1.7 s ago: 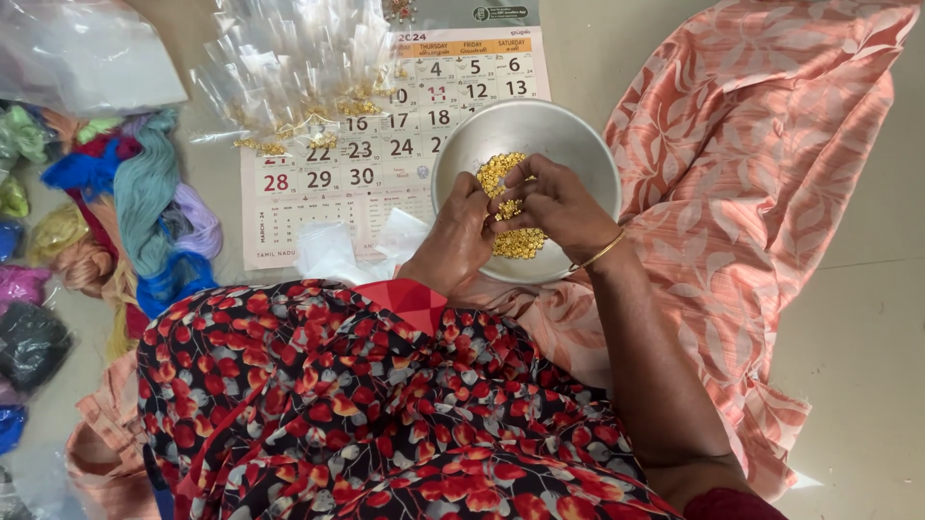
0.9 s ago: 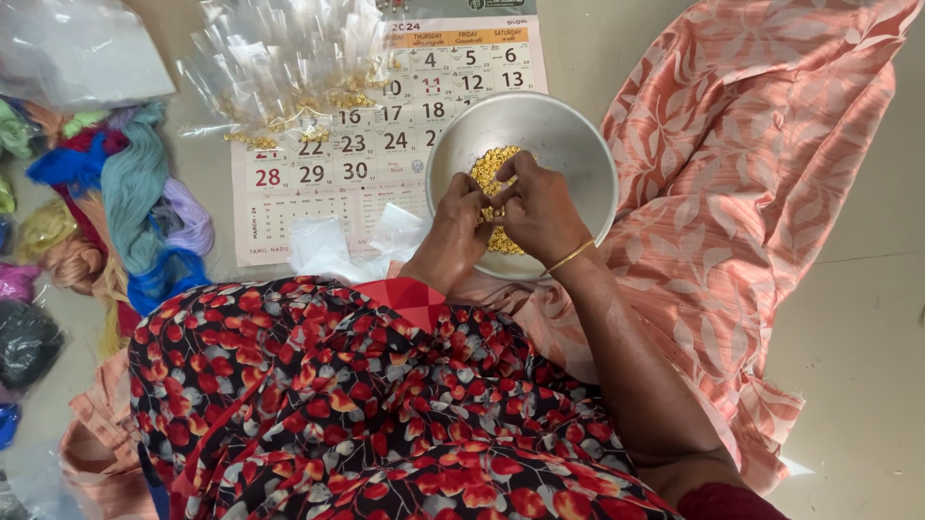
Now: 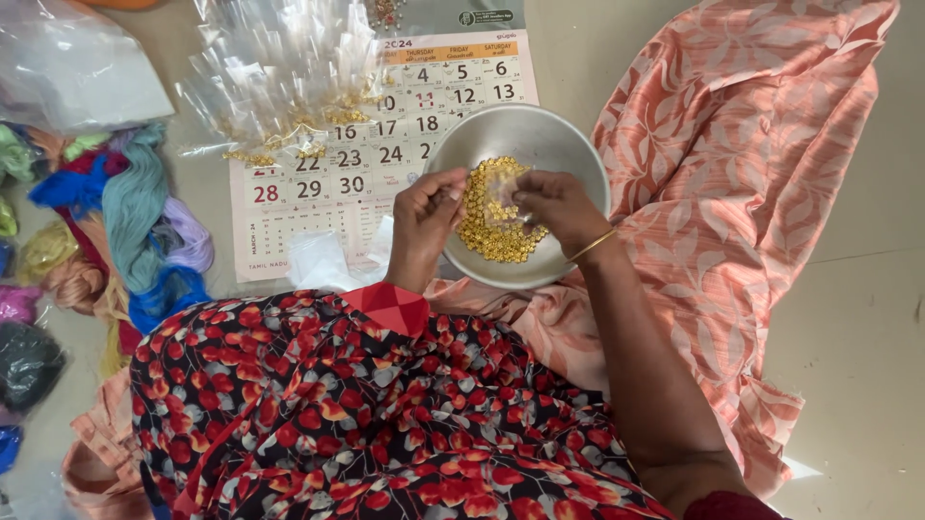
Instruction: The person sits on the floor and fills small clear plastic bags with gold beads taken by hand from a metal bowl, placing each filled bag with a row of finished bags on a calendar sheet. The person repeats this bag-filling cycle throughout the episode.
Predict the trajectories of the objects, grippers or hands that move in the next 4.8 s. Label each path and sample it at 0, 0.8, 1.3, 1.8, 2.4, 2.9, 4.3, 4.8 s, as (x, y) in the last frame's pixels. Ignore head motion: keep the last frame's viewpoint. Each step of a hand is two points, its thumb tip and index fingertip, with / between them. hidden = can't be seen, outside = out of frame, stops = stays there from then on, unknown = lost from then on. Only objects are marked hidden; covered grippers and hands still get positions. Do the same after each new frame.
round metal bowl: (517, 195) (517, 195) (517, 195) (517, 195) (517, 195) (517, 195) (582, 191) (595, 187)
small clear plastic bag: (503, 199) (446, 196) (334, 127) (322, 111) hidden hidden hidden hidden
left hand: (463, 191)/(469, 177) (335, 167)/(340, 162) (122, 185)/(139, 172) (152, 161)/(166, 149) (413, 148)/(462, 158) (433, 212)/(416, 203) (448, 243)/(441, 225) (488, 230)/(481, 217)
right hand: (518, 198)/(508, 196) (458, 187)/(453, 187) (342, 123)/(339, 119) (334, 115)/(324, 96) (473, 183)/(447, 205) (543, 220)/(544, 217) (535, 238)/(544, 236) (543, 238)/(551, 237)

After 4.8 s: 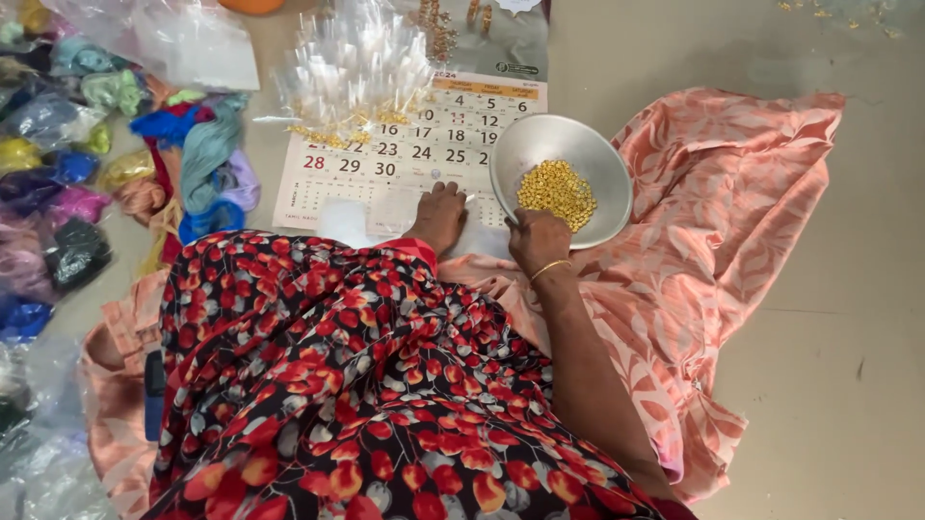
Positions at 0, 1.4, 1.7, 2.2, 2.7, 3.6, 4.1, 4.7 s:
round metal bowl: (561, 182) (501, 216) stops
small clear plastic bag: (460, 214) (442, 262) (441, 259) (438, 259) (431, 256) (438, 256) (432, 191) (474, 217)
left hand: (466, 218)/(461, 205) (427, 257)/(434, 259) (424, 251)/(428, 252) (448, 257)/(425, 248) (423, 245)/(419, 251) (426, 260)/(434, 254) (417, 186)/(425, 180) (460, 210)/(467, 205)
right hand: (510, 221)/(517, 223) (457, 259)/(454, 259) (454, 256)/(454, 257) (441, 258)/(453, 267) (431, 260)/(450, 272) (447, 252)/(458, 258) (498, 259)/(508, 221) (513, 228)/(505, 223)

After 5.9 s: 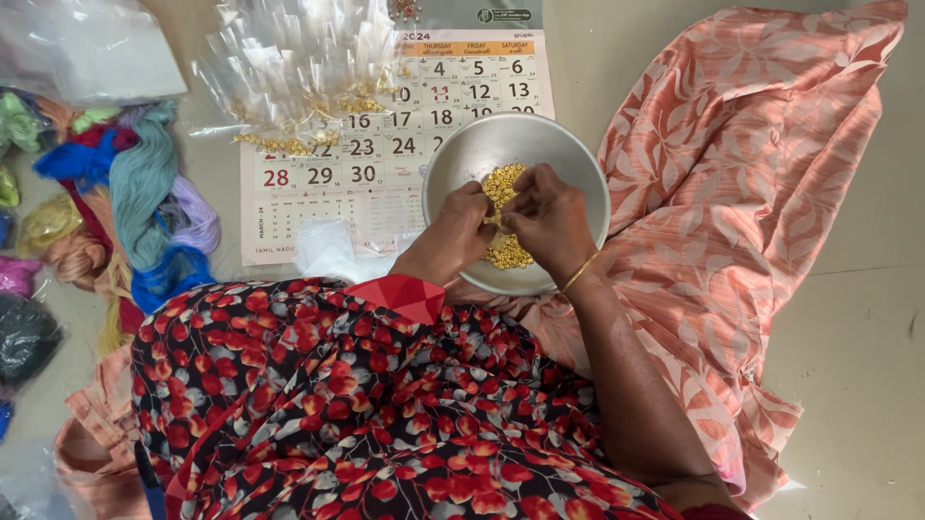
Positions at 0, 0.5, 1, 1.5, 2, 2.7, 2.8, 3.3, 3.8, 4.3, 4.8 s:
small clear plastic bag: (494, 217) (488, 231) (454, 162) (382, 91) (358, 100) hidden hidden hidden hidden hidden hidden
small clear plastic bag: hidden hidden hidden hidden hidden hidden hidden hidden (390, 214) (393, 226) (461, 214)
left hand: (492, 233)/(488, 226) (485, 224)/(481, 217) (174, 135)/(170, 126) (206, 137)/(194, 124) (203, 126)/(195, 114) (341, 119)/(382, 113) (446, 155)/(477, 149) (407, 195)/(395, 178) (384, 200)/(384, 200) (381, 212)/(376, 216) (443, 218)/(428, 234)
right hand: (506, 213)/(515, 194) (502, 225)/(497, 218) (465, 144)/(460, 145) (389, 91)/(390, 97) (362, 99)/(361, 91) (434, 179)/(394, 196) (454, 162)/(423, 172) (496, 215)/(494, 213) (511, 201)/(505, 202) (501, 203)/(500, 199) (474, 220)/(478, 231)

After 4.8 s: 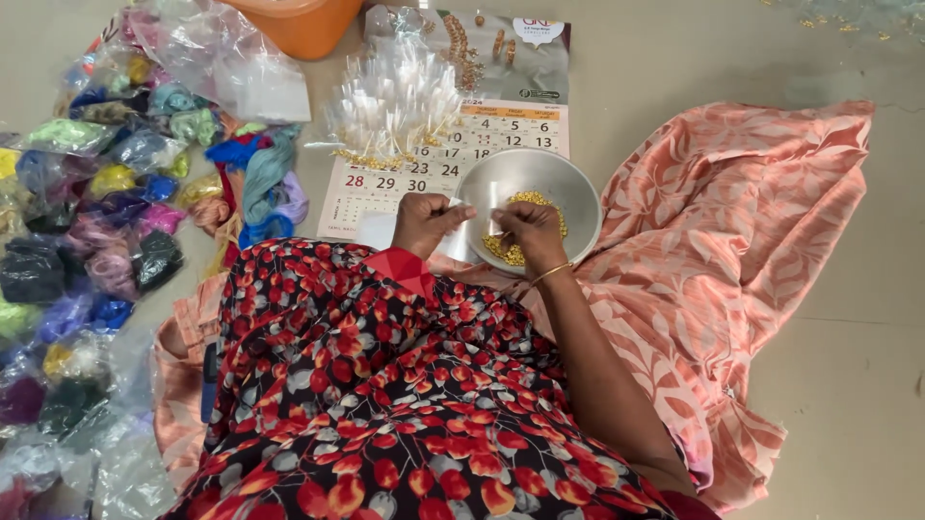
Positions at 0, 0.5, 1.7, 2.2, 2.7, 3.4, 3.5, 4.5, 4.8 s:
small clear plastic bag: (484, 207) (453, 204) (467, 219) (479, 214) (482, 215) (476, 212) (475, 213) (466, 222) (474, 210)
left hand: (469, 209)/(455, 222) (445, 197)/(445, 197) (463, 216)/(465, 219) (472, 211)/(462, 226) (478, 204)/(457, 219) (458, 197)/(455, 212) (461, 198)/(453, 217) (464, 216)/(468, 216) (469, 216)/(455, 225)
right hand: (495, 213)/(498, 223) (489, 215)/(483, 216) (482, 218)/(476, 226) (488, 219)/(491, 225) (482, 211)/(501, 229) (515, 199)/(502, 195) (506, 204)/(493, 197) (497, 210)/(508, 196) (486, 210)/(485, 209)

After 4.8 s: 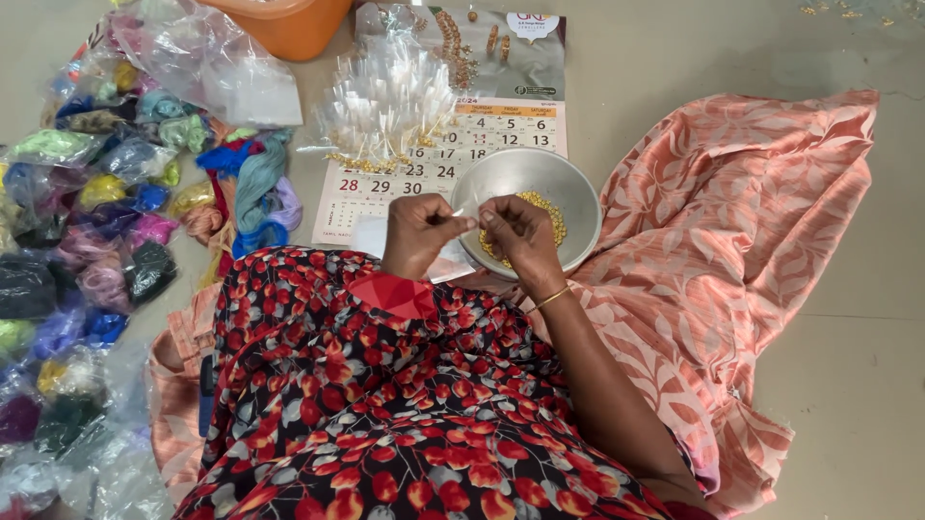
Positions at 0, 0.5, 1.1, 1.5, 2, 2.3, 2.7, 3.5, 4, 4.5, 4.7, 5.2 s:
small clear plastic bag: (474, 214) (485, 222) (472, 223) (485, 231) (487, 234) (492, 224) (495, 222) (450, 201) (460, 196) (474, 201) (476, 210) (475, 214)
left hand: (469, 219)/(455, 229) (482, 228)/(469, 236) (475, 210)/(450, 231) (486, 226)/(469, 238) (493, 240)/(479, 241) (489, 237)/(487, 238) (486, 235)/(477, 239) (435, 206)/(446, 202) (441, 203)/(449, 193) (460, 209)/(466, 196) (469, 221)/(467, 205) (479, 222)/(471, 208)
right hand: (486, 213)/(485, 212) (492, 220)/(490, 223) (465, 239)/(470, 216) (495, 212)/(483, 217) (492, 229)/(480, 219) (495, 221)/(490, 225) (500, 224)/(502, 217) (511, 262)/(525, 229) (507, 267)/(503, 261) (512, 229)/(510, 227) (498, 213)/(491, 231) (498, 223)/(497, 232)

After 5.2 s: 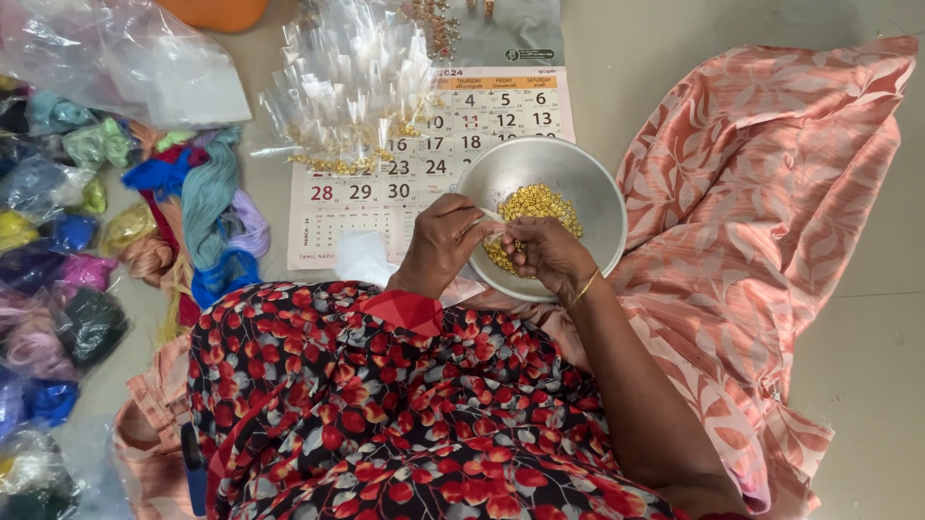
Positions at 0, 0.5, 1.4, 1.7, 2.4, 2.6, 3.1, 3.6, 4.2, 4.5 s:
small clear plastic bag: (490, 222) (486, 227) (505, 237) (504, 238) (494, 246) (491, 251) (474, 265) (467, 256) (475, 155) (480, 146)
left hand: (494, 230)/(484, 215) (473, 233)/(484, 219) (497, 242)/(500, 240) (495, 241)/(500, 236) (499, 242)/(492, 242) (497, 240)/(490, 242) (474, 243)/(475, 237) (455, 246)/(460, 238) (278, 202)/(286, 204) (276, 194)/(283, 194)
right hand: (510, 226)/(511, 237) (533, 231)/(521, 231) (527, 226)/(526, 215) (524, 228)/(530, 214) (511, 253)/(507, 252) (511, 256)/(503, 254) (490, 258)/(483, 254) (468, 265)/(466, 256) (478, 141)/(473, 138) (493, 131)/(493, 131)

